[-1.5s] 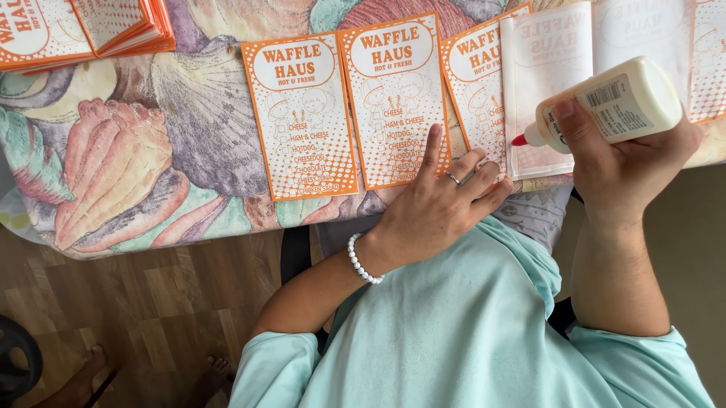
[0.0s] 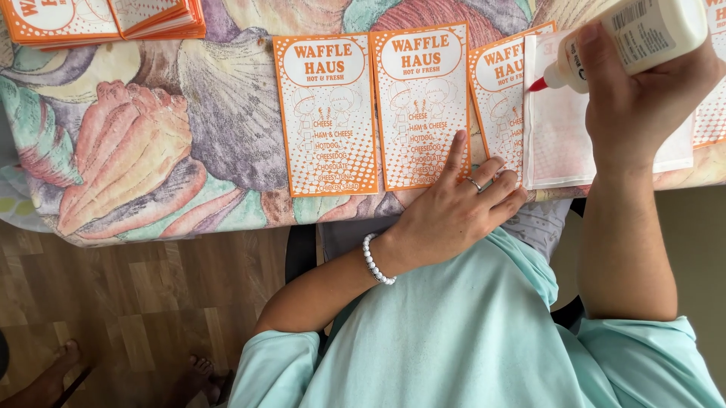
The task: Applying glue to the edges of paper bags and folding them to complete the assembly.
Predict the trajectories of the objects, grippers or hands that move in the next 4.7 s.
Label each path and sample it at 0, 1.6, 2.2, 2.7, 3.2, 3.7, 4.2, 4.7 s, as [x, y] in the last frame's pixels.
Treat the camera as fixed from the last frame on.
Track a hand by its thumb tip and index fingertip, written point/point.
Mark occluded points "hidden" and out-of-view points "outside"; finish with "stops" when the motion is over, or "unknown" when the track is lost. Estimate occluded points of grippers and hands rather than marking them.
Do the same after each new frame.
white glue bottle with red tip: [630, 40] outside outside stops
orange and white Waffle Haus paper bag: [579, 125] outside [639, 111] outside outside outside outside outside
left hand: [502, 202]/[518, 187] [628, 98]/[697, 34] [575, 81]/outside [672, 127]/outside [643, 187]/outside [638, 234]/[635, 235] [612, 232]/[605, 184] [630, 217]/[630, 208]
right hand: [588, 16]/[623, 52] outside outside outside [647, 212]/[653, 134] [687, 266]/outside [680, 221]/outside [712, 222]/outside

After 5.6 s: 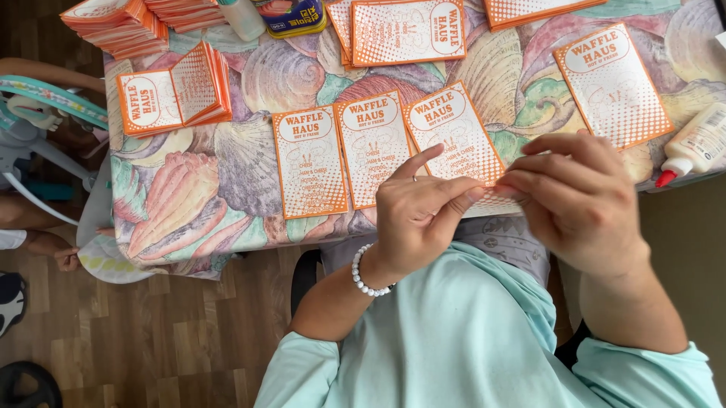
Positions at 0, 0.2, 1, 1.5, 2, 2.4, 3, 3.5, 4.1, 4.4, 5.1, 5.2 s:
orange and white Waffle Haus paper bag: [490, 202] [469, 191] [491, 195] [481, 212] [487, 211] [515, 202] [528, 193] [532, 198] [485, 201] [493, 199] [519, 184] [519, 184]
left hand: [474, 189]/[479, 187] [432, 179]/[437, 175] [474, 182]/[470, 178] [471, 195]/[469, 193] [452, 193]/[452, 190] [431, 197]/[432, 175] [447, 172]/[448, 168] [453, 180]/[452, 175] [465, 182]/[467, 179] [446, 177]/[446, 176] [446, 178]/[462, 156] [468, 200]/[478, 168]
right hand: [508, 180]/[508, 180] [592, 152]/[575, 147] [497, 202]/[579, 81] [484, 190]/[489, 186] [589, 196]/[586, 129] [562, 199]/[604, 130] [586, 188]/[649, 136] [607, 184]/[640, 142] [492, 172]/[496, 175] [557, 170]/[555, 173] [559, 144]/[562, 129] [558, 141]/[556, 130]

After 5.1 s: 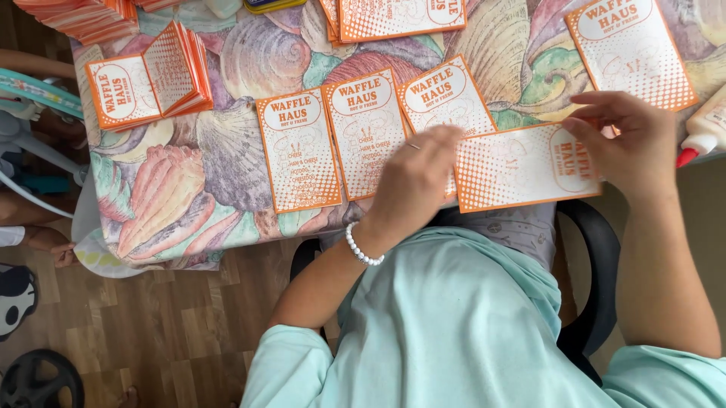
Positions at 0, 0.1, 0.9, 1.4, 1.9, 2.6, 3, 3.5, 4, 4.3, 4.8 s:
orange and white Waffle Haus paper bag: [526, 165] [527, 165] [527, 159] [527, 159] [527, 159] [527, 159] [527, 159] [527, 159] [527, 159] [532, 182] [670, 55]
left hand: [446, 162]/[464, 138] [470, 185]/[481, 149] [486, 205]/[482, 151] [484, 206]/[483, 152] [486, 207]/[483, 152] [485, 205]/[483, 151] [486, 208]/[483, 153] [485, 206]/[483, 151] [487, 210]/[483, 156] [483, 216]/[483, 180] [498, 199]/[492, 157]
right hand: [572, 120]/[576, 102] [570, 116]/[568, 104] [518, 156]/[508, 132] [588, 131]/[582, 109] [578, 130]/[587, 138] [595, 130]/[573, 117] [593, 129]/[578, 123] [587, 130]/[563, 122] [648, 127]/[612, 118] [561, 204]/[548, 200] [678, 28]/[710, 29]

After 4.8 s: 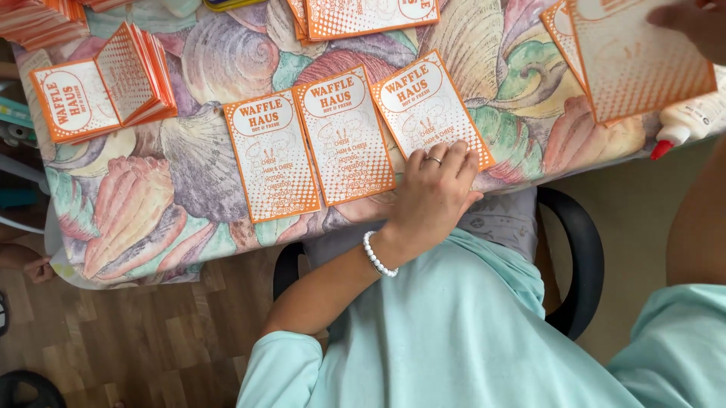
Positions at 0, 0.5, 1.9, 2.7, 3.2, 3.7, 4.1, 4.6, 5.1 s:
white glue bottle with red tip: [692, 117] [692, 117] [692, 117] hidden hidden hidden [513, 160] [495, 159] [514, 156]
orange and white Waffle Haus paper bag: [641, 45] [613, 54] stops
orange and white Waffle Haus paper bag: [432, 116] [451, 116] [482, 97] [492, 96] stops
left hand: [479, 198]/[471, 157] [476, 178]/[472, 182] [453, 189]/[436, 150] [448, 240]/[436, 176] [446, 242]/[438, 182] [438, 236]/[441, 182] [429, 235]/[438, 185] stops
right hand: [647, 17]/[677, 16] [630, 3]/[677, 4] [546, 129]/[529, 140] unknown

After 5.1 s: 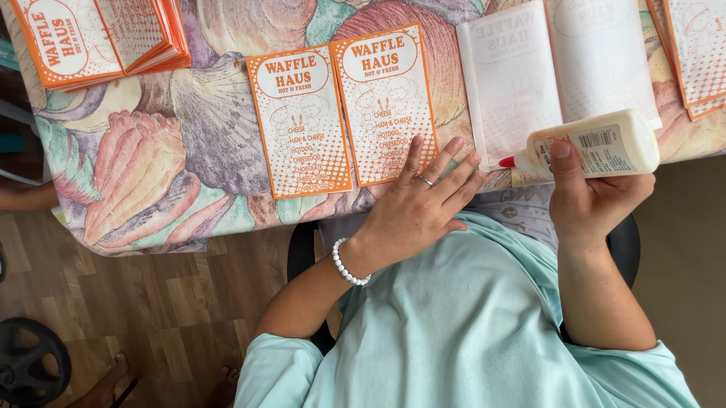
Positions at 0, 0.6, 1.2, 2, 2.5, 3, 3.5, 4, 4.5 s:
white glue bottle with red tip: [588, 148] [650, 140] [703, 134] [620, 133] [566, 132] [563, 122] [558, 103] [549, 75] [532, 38]
left hand: [462, 226]/[486, 173] [464, 228]/[486, 174] [464, 230]/[486, 175] [466, 232]/[483, 177] [466, 222]/[484, 173] [467, 218]/[481, 171] [467, 209]/[481, 171] [460, 194]/[475, 172] [453, 191]/[473, 173]
right hand: [562, 138]/[568, 151] [622, 128]/[631, 159] [705, 115]/[710, 116] unknown

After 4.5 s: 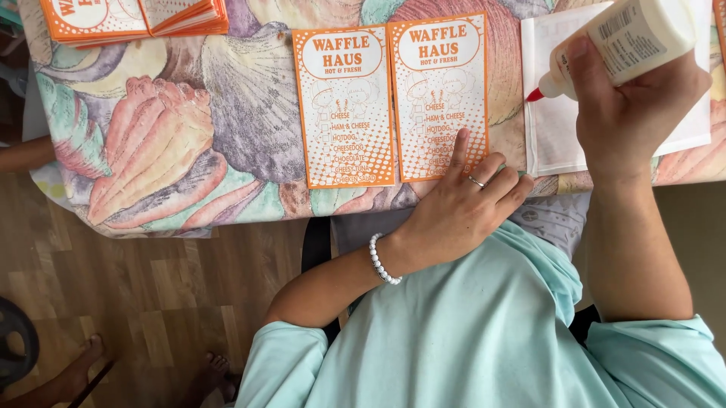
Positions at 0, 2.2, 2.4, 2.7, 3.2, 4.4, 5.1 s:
white glue bottle with red tip: [622, 43] hidden outside outside outside stops
orange and white Waffle Haus paper bag: [573, 108] [573, 108] [573, 108] [639, 74] [682, 254] [653, 214] [685, 210]
left hand: [500, 195]/[525, 178] [621, 86]/[682, 25] [630, 32]/outside [629, 11]/outside [721, 194]/outside [635, 213]/[623, 203] [671, 217]/[679, 207]

